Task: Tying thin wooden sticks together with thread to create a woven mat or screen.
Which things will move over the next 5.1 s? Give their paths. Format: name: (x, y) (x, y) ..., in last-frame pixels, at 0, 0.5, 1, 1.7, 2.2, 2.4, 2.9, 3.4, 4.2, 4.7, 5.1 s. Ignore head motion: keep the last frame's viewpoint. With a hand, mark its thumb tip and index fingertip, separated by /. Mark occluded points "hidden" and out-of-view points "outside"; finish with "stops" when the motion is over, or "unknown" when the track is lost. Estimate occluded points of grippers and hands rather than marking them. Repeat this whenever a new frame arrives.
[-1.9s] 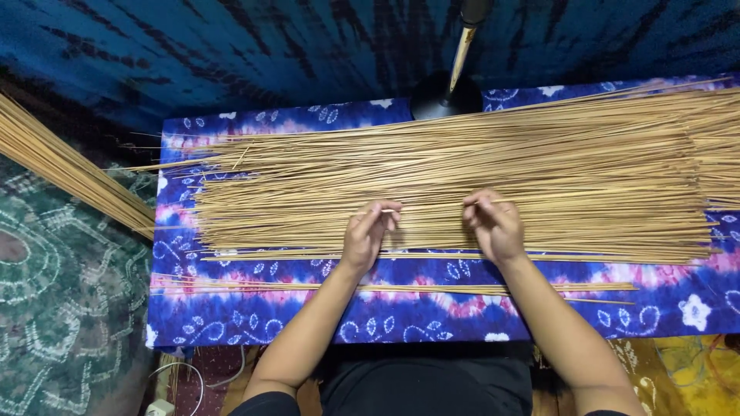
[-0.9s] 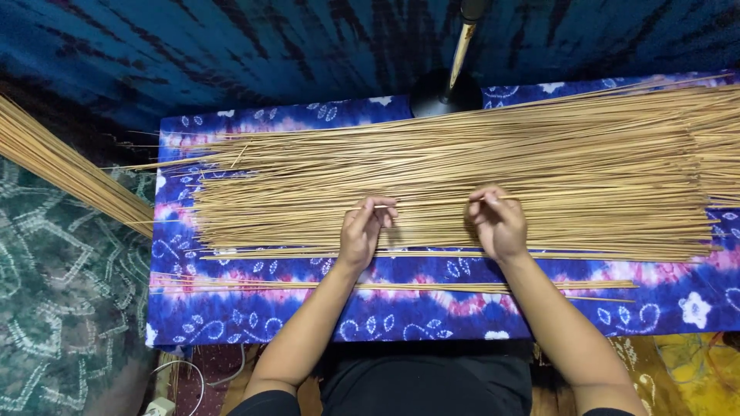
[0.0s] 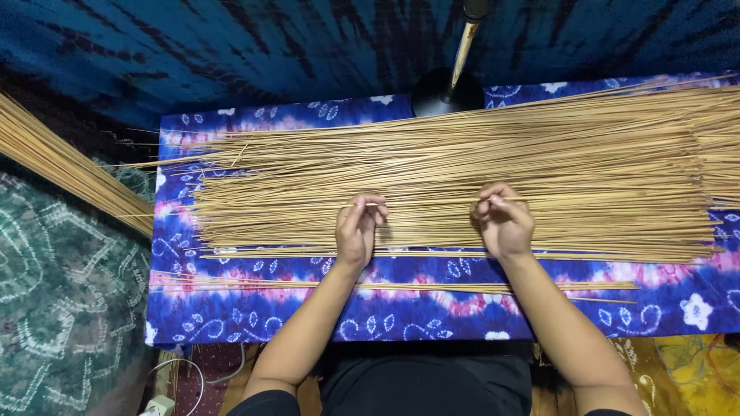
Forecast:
long thin wooden stick: (380, 205) (381, 207) (383, 202) (384, 198) (384, 198) (381, 212) (376, 210) (374, 209) (375, 202) (372, 205) (353, 213)
left hand: (361, 197)/(384, 197) (370, 202)/(393, 200) (360, 198)/(383, 197) (363, 195)/(385, 196) (360, 195)/(382, 193) (387, 205)/(408, 204) (383, 201)/(403, 203) (383, 201)/(403, 203) (366, 196)/(383, 196) (355, 195)/(373, 199) (377, 198)/(394, 203)
right hand: (495, 199)/(481, 194) (495, 192)/(480, 193) (506, 186)/(487, 189) (513, 181)/(491, 183) (515, 180)/(495, 183) (472, 195)/(452, 198) (480, 192)/(460, 196) (472, 193)/(449, 199) (504, 182)/(476, 189) (499, 187)/(469, 195) (492, 187)/(461, 196)

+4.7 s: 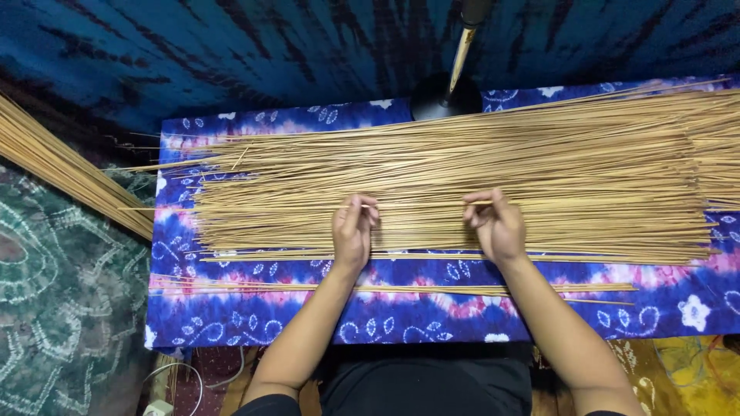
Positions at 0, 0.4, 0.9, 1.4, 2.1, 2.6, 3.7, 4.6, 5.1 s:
long thin wooden stick: (372, 206) (353, 214) (359, 209) (346, 205) (337, 205) (338, 207) (318, 221) (332, 217) (340, 214)
left hand: (356, 196)/(374, 200) (377, 199)/(394, 204) (379, 199)/(397, 204) (360, 193)/(378, 198) (358, 193)/(376, 197) (362, 196)/(381, 200) (380, 207)/(398, 211) (377, 204)/(397, 208) (374, 202)/(394, 206)
right hand: (499, 189)/(469, 197) (491, 189)/(461, 198) (501, 187)/(462, 199) (509, 185)/(474, 191) (495, 188)/(478, 185) (500, 190)/(484, 183) (523, 195)/(498, 199) (526, 198)/(499, 198) (519, 202)/(495, 201)

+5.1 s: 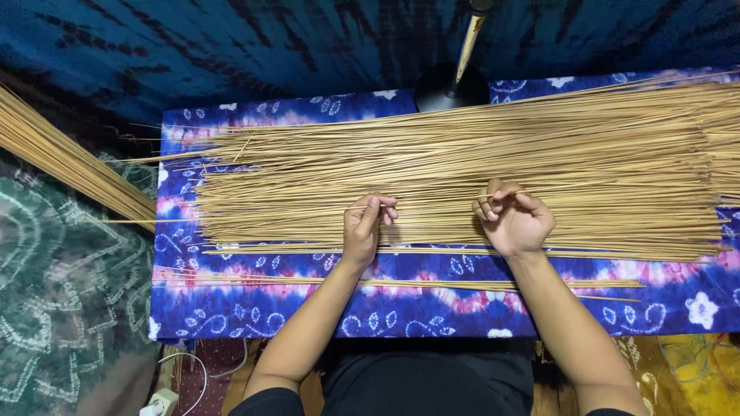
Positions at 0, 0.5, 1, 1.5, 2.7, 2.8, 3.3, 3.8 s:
long thin wooden stick: (341, 209) (344, 207) (348, 206) (351, 206) (356, 205) (360, 206) (358, 205) (351, 205)

